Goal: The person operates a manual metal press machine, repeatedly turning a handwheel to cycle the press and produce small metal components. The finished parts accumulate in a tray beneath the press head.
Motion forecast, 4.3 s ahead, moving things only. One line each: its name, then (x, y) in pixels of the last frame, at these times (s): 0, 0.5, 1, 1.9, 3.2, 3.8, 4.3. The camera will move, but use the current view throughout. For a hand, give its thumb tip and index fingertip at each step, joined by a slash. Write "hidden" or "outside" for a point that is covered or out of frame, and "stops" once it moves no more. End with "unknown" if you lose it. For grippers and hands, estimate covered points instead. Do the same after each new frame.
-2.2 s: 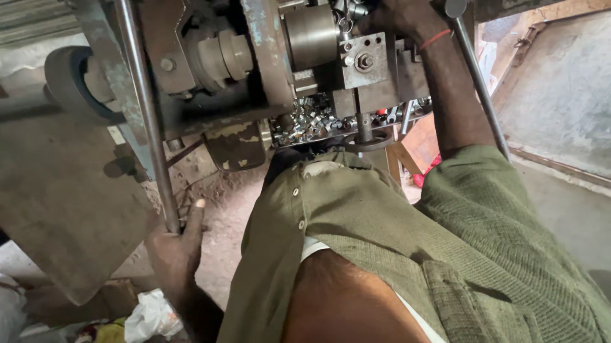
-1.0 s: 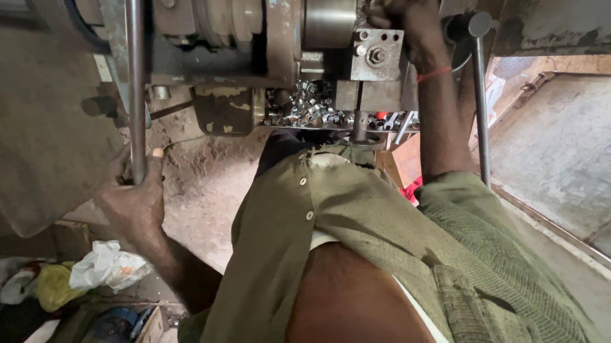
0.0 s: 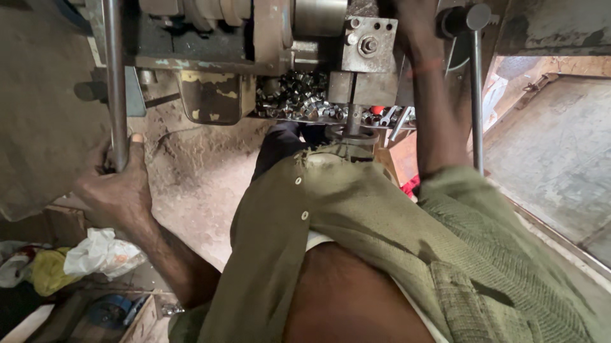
long steel lever: (116, 84) (109, 105) (104, 104) (83, 96) (77, 133) (0, 216) outside
round metal handwheel: (352, 135) (352, 135) (345, 143) (341, 148) (349, 136) (303, 125) (323, 136)
left hand: (138, 140)/(110, 138) (86, 173)/(61, 184) (28, 202)/(54, 197) (3, 213)/(20, 186) outside outside outside
right hand: outside (384, 138)/(387, 139) (331, 155)/(332, 145) (315, 140)/(318, 148) (293, 129)/(303, 129) (290, 126)/(301, 124) (298, 140)/(310, 139)

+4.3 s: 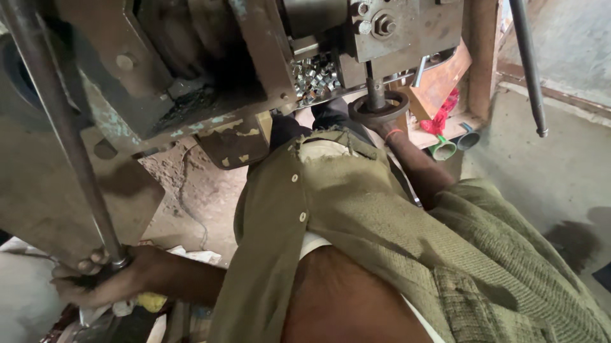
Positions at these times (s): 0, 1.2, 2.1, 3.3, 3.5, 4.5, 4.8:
long steel lever: (69, 133) (64, 77) (67, 81) (58, 88) (63, 84) (70, 84) (69, 84)
round metal handwheel: (378, 107) (386, 134) stops
left hand: (87, 261)/(61, 275) (1, 223)/(7, 203) (10, 224)/(24, 209) outside/(14, 209) (2, 223)/(15, 207) (11, 232)/(13, 208) outside
right hand: (351, 111)/(363, 110) (400, 154)/(397, 156) (423, 140)/(400, 132) (438, 128)/(402, 139) (376, 140)/(373, 142) (357, 143)/(363, 143) (393, 138)/(391, 132)

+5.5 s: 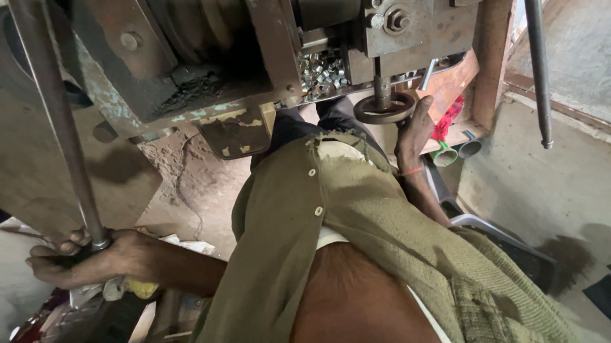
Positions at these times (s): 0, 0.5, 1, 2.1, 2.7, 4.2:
left hand: (32, 267)/(29, 246) (37, 264)/(48, 249) (40, 270)/(38, 249) (32, 267)/(34, 248) (44, 276)/(35, 256) (31, 270)/(35, 251)
right hand: (431, 100)/(400, 103) (366, 117)/(372, 112) (370, 124)/(365, 122) (423, 105)/(397, 102) (432, 92)/(400, 101) (381, 115)/(382, 104)

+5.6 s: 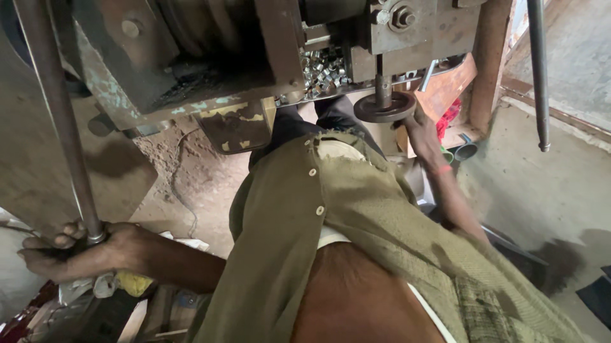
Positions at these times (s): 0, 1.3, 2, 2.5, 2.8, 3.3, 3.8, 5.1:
left hand: (26, 260)/(24, 238) (24, 259)/(20, 239) (31, 257)/(29, 237) (41, 266)/(38, 243) (36, 265)/(35, 246) (22, 261)/(23, 239) (27, 257)/(25, 237) (34, 266)/(30, 244)
right hand: (401, 116)/(395, 111) (425, 106)/(400, 103) (352, 122)/(359, 120) (365, 122)/(365, 117) (363, 121)/(364, 118) (361, 126)/(363, 115) (434, 95)/(399, 94) (359, 126)/(362, 113)

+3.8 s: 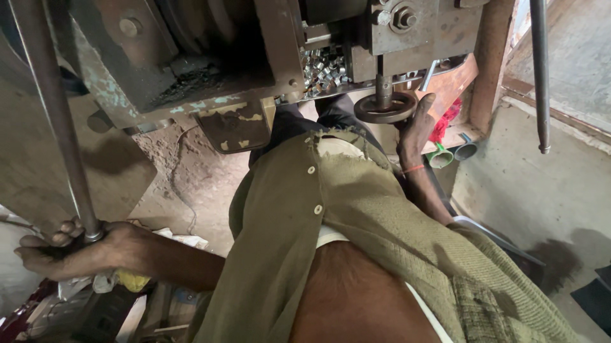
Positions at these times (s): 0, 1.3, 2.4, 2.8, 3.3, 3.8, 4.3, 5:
left hand: (23, 257)/(22, 237) (31, 265)/(27, 244) (31, 264)/(26, 245) (21, 262)/(27, 243) (38, 262)/(30, 244) (22, 259)/(28, 242) stops
right hand: (433, 95)/(398, 95) (358, 126)/(362, 113) (410, 110)/(393, 108) (398, 114)/(393, 116) (374, 115)/(371, 109) (367, 120)/(367, 112) (426, 97)/(397, 96) (402, 113)/(395, 104)

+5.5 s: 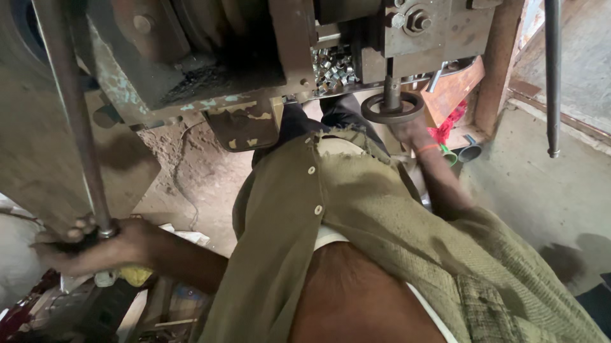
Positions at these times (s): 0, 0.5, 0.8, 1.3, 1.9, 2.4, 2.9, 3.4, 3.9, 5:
left hand: (42, 265)/(33, 236) (30, 254)/(29, 236) (27, 255)/(27, 234) (33, 258)/(23, 239) (33, 258)/(33, 240) (36, 258)/(30, 234) (32, 254)/(29, 234) (30, 255)/(33, 233) (39, 257)/(30, 238) (26, 253)/(26, 230)
right hand: (381, 112)/(380, 111) (365, 122)/(372, 110) (431, 105)/(403, 102) (439, 98)/(405, 112) (392, 130)/(384, 129) (371, 122)/(374, 115) (383, 116)/(377, 117) (436, 97)/(407, 101) (365, 116)/(365, 113) (394, 115)/(395, 107)

